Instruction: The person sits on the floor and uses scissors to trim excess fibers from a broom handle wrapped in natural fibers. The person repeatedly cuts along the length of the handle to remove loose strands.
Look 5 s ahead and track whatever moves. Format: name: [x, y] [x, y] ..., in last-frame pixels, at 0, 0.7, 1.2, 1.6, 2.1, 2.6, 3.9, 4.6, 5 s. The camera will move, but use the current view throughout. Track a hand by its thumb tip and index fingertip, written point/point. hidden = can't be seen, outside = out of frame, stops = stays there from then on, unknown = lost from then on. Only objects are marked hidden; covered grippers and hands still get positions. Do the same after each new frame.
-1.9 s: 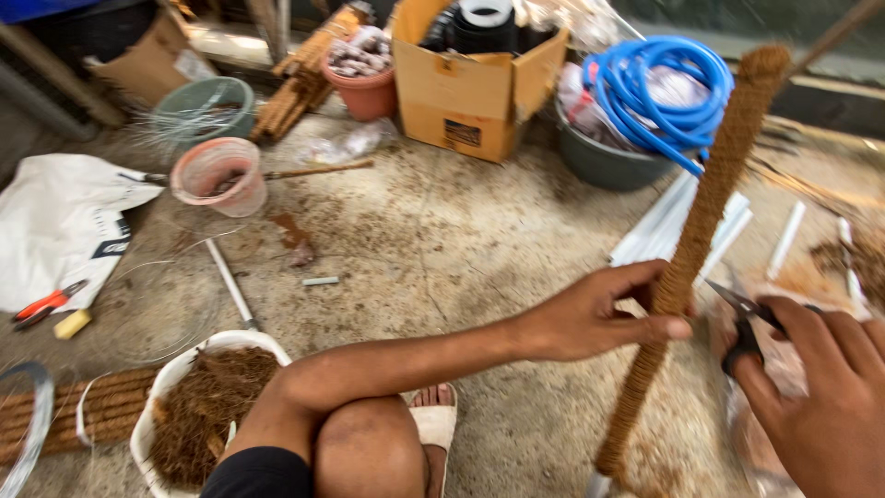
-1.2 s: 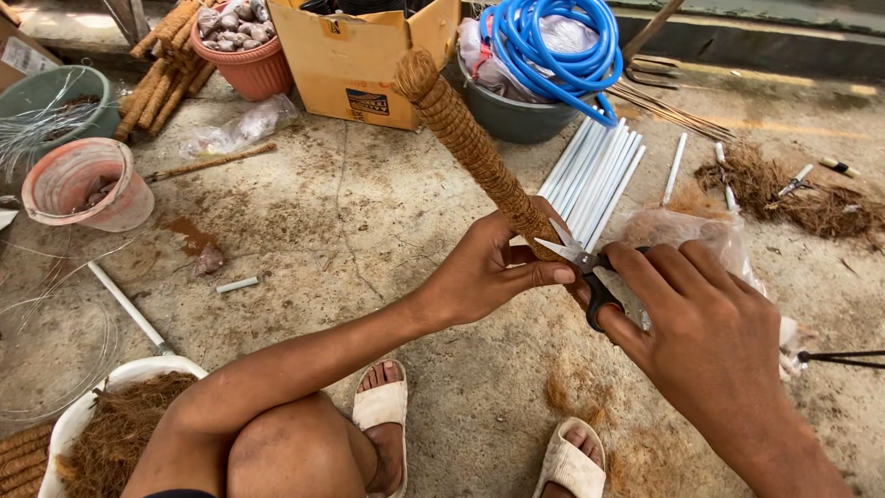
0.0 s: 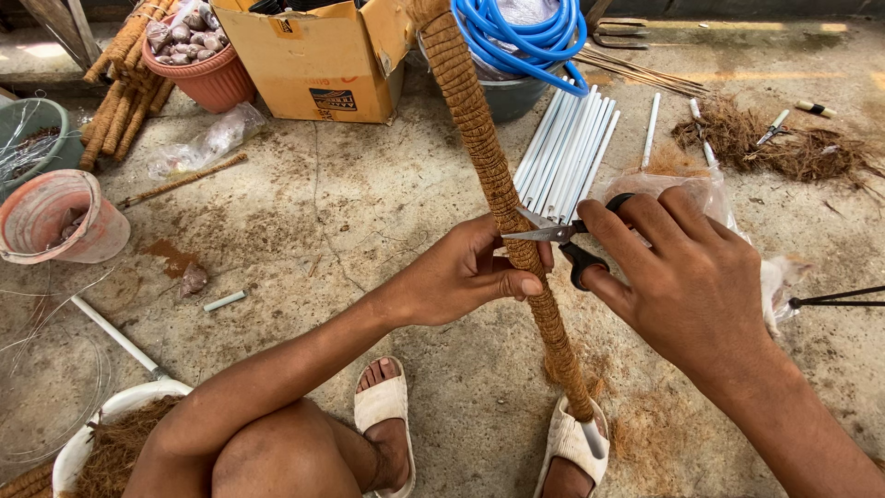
brown fiber-wrapped pole with white tip: [514, 232] [521, 241] [525, 241] [525, 242] [526, 243] [528, 247] [512, 252] [501, 252] [495, 256]
black-handled scissors: [564, 235] [583, 224] [582, 231] [587, 228] [574, 239] [580, 228] [572, 259] [559, 269] [554, 279]
left hand: [533, 289]/[545, 249] [534, 305]/[546, 280] [536, 304]/[551, 278] [537, 300]/[557, 272] [529, 290]/[559, 264] [523, 269]/[556, 232] [505, 214]/[532, 198] [515, 222]/[529, 190] [510, 216]/[521, 195]
right hand: [582, 273]/[596, 221] [597, 247]/[605, 206] [607, 266]/[617, 211] [611, 261]/[622, 210] [602, 282]/[610, 223] [601, 261]/[605, 213] [594, 284]/[589, 243] [591, 296]/[579, 252] [583, 305]/[568, 258]

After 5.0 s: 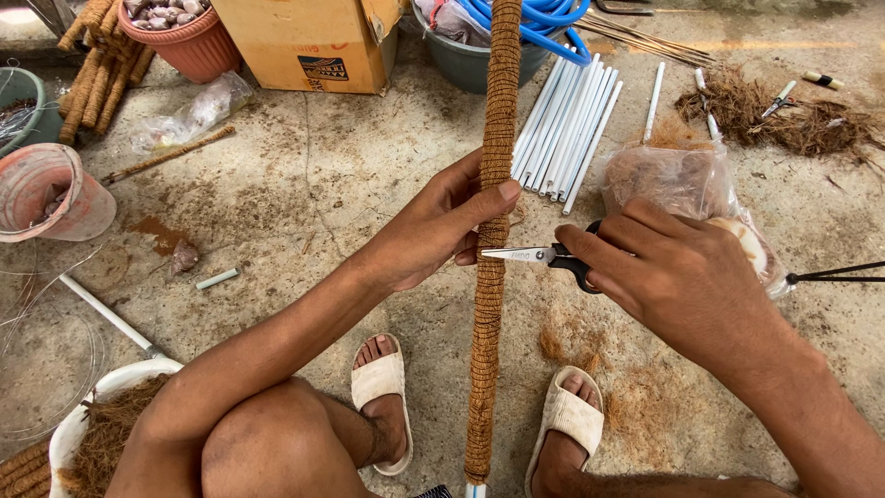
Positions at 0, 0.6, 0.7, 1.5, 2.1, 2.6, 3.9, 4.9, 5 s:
brown fiber-wrapped pole with white tip: [492, 232] [480, 237] [481, 238] [482, 232] [473, 224] [460, 203] [506, 167] [519, 161] [520, 161]
black-handled scissors: [553, 256] [546, 260] [545, 260] [545, 257] [545, 305] [568, 292] [561, 250] [581, 215] [583, 215]
left hand: [509, 189]/[521, 169] [514, 204]/[507, 196] [513, 205]/[506, 201] [511, 197]/[511, 213] [488, 171]/[493, 185] [437, 130]/[455, 142] [491, 178]/[528, 137] [508, 215]/[535, 152] [511, 226]/[532, 155]
right hand: [582, 282]/[568, 235] [576, 298]/[565, 239] [580, 300]/[564, 242] [576, 291]/[567, 243] [583, 354]/[559, 280] [565, 331]/[555, 311] [581, 277]/[581, 230] [610, 246]/[611, 206] [612, 248]/[611, 206]

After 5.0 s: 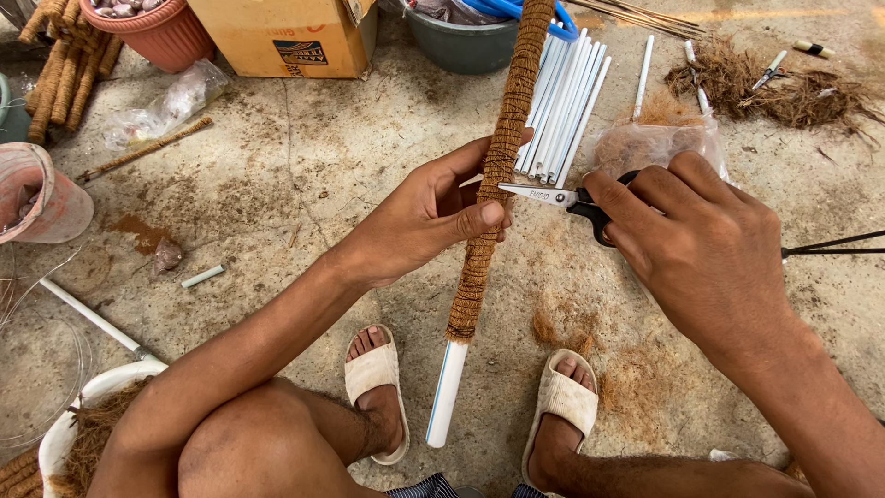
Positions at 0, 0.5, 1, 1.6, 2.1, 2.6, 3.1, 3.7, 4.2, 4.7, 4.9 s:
brown fiber-wrapped pole with white tip: [505, 145] [510, 139] [511, 138] [527, 144] [513, 141] [532, 144] [514, 142] [522, 148] stops
black-handled scissors: [573, 199] [562, 206] [566, 205] [585, 178] [599, 153] [612, 142] [585, 162] [584, 158] [616, 131] stops
left hand: [497, 215]/[517, 139] [503, 234]/[496, 131] [505, 238]/[503, 132] [507, 242]/[522, 163] [499, 226]/[512, 141] [502, 240]/[511, 150] [483, 215]/[520, 153] [502, 218]/[528, 175] [488, 193]/[526, 176] [487, 188]/[533, 183] [487, 189]/[530, 185]
right hand: [603, 233]/[601, 189] [597, 243]/[594, 195] [597, 234]/[592, 191] [608, 212]/[612, 172] [608, 198]/[639, 150] [636, 168]/[648, 135] [594, 211]/[627, 153] [603, 181]/[615, 149] [628, 172]/[657, 138] [629, 164]/[652, 130] [628, 183]/[663, 139]

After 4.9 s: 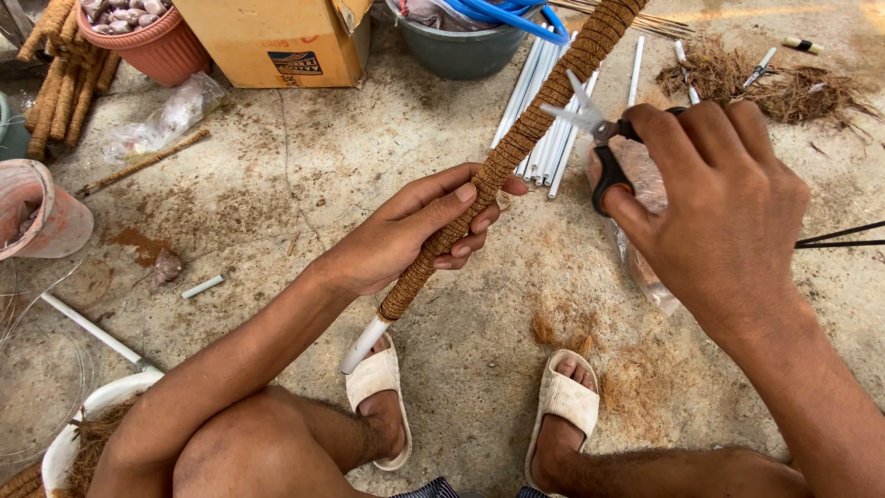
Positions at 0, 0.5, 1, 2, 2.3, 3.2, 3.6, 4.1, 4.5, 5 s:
black-handled scissors: [604, 131] [628, 117] [619, 122] [623, 121] [668, 91] [597, 132] [590, 139] [659, 97] [669, 90] [686, 83]
left hand: [476, 191]/[520, 186] [476, 194]/[519, 197] [473, 190]/[517, 191] [473, 194]/[503, 195] [467, 192]/[509, 203] [471, 190]/[512, 196] [472, 193]/[512, 197] [471, 191]/[517, 198] [467, 186]/[515, 200] [464, 188]/[506, 213]
right hand: [616, 181]/[648, 137] [638, 155]/[669, 117] [628, 152]/[659, 117] [637, 157]/[664, 125] [659, 140]/[712, 94] [605, 168]/[636, 125] [603, 166]/[628, 135] [650, 144]/[702, 95] [666, 138]/[708, 108] [684, 127]/[721, 91]

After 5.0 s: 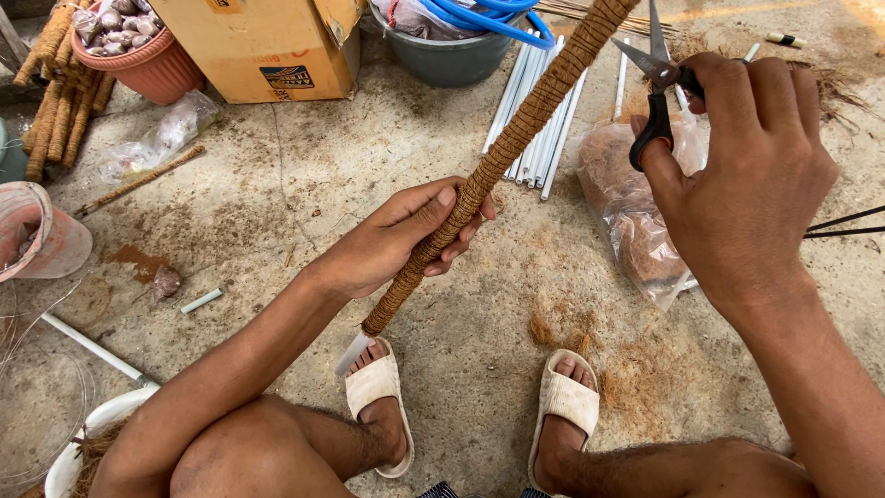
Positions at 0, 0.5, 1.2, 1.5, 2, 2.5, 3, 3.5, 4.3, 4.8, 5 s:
brown fiber-wrapped pole with white tip: [503, 152] [508, 152] [517, 155] [503, 155] [426, 149] [421, 155] [453, 170] [463, 173] [492, 179] [498, 184] [500, 184]
black-handled scissors: [664, 79] [703, 57] [705, 50] [709, 52] [615, 151] [500, 222] [513, 203] [527, 200] [531, 217] [540, 220] [538, 222]
left hand: [452, 190]/[495, 214] [450, 196]/[478, 205] [465, 213]/[475, 196] [458, 204]/[469, 191] [415, 148]/[452, 164] [407, 142]/[438, 132] [445, 171]/[476, 160] [452, 178]/[489, 174] [474, 205]/[504, 195] [481, 213]/[509, 210] [481, 214]/[507, 206]
right hand: [665, 122]/[698, 86] [683, 125]/[726, 87] [724, 120]/[748, 91] [736, 124]/[755, 92] [590, 177]/[604, 158] [514, 258]/[517, 219] [542, 223]/[534, 185] [553, 223]/[548, 182] [573, 233]/[550, 191] [595, 211]/[558, 195] [587, 223]/[555, 195]

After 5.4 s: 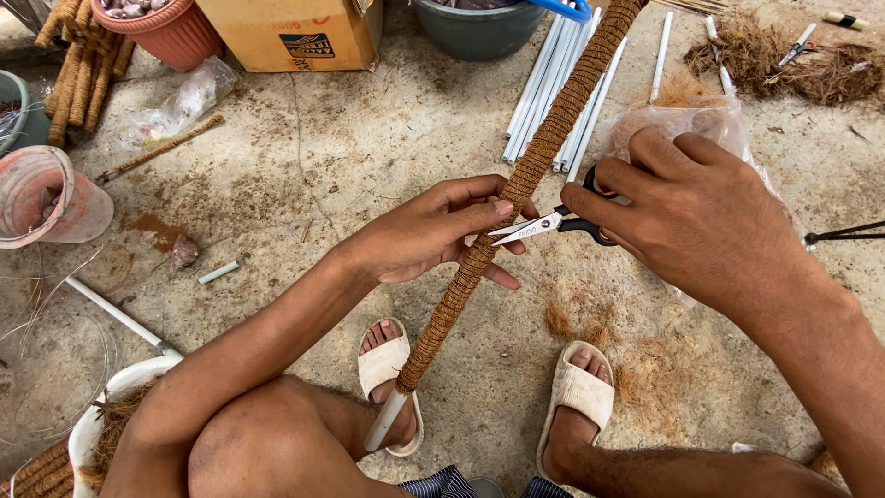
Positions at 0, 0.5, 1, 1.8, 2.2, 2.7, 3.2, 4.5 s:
brown fiber-wrapped pole with white tip: [530, 172] [527, 171] [515, 164] [461, 159] [427, 146] [386, 146] [387, 141] [417, 145]
black-handled scissors: [559, 220] [562, 215] [556, 214] [514, 268] [509, 265] [494, 319] [502, 287] [501, 285]
left hand: [506, 205]/[533, 202] [505, 204]/[532, 203] [500, 192]/[532, 188] [448, 134]/[492, 132] [404, 104]/[462, 100] [353, 79]/[421, 93] [343, 76]/[397, 117] [420, 109]/[428, 125]
right hand: [615, 228]/[571, 191] [619, 213]/[581, 189] [604, 229]/[576, 190] [556, 268]/[526, 243] [547, 292]/[525, 238] [527, 341]/[499, 282] [526, 298]/[515, 257] [542, 312]/[512, 259]

